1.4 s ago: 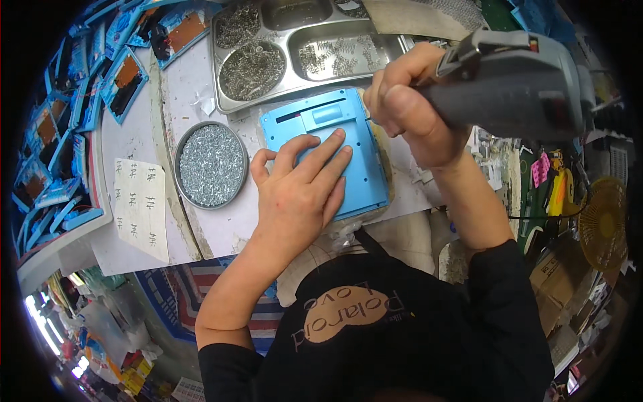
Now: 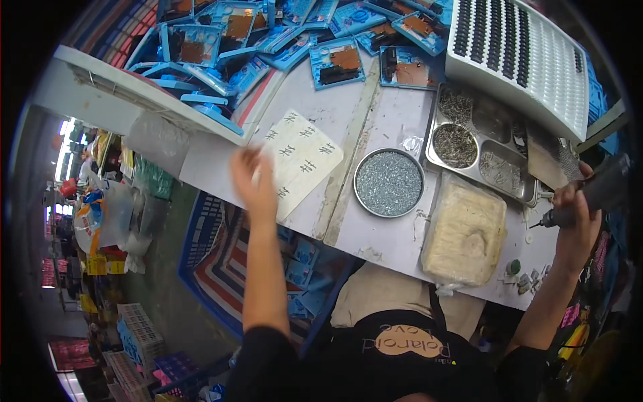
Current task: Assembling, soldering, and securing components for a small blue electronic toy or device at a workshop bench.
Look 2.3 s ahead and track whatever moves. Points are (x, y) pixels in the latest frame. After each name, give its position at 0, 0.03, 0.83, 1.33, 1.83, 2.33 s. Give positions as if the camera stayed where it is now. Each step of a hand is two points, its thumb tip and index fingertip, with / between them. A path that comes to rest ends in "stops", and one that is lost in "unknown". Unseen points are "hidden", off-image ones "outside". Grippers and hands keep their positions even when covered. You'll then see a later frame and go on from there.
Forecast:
grey electric screwdriver: (593, 193) (592, 190) (532, 74) hidden hidden hidden
open blue casing with brown circuit board: (337, 63) (337, 63) (456, 189) (476, 230) (461, 230) (464, 229)
left hand: (270, 155)/(254, 145) (281, 123)/(266, 115) (407, 146)/(398, 67) (477, 207)/(496, 178) (444, 281)/(454, 266) (443, 286)/(453, 279)
right hand: (579, 197)/(579, 164) (576, 198)/(579, 160) (518, 173)/(492, 174) (494, 224)/(501, 204) (486, 266)/(506, 231) (454, 291)/(463, 261)

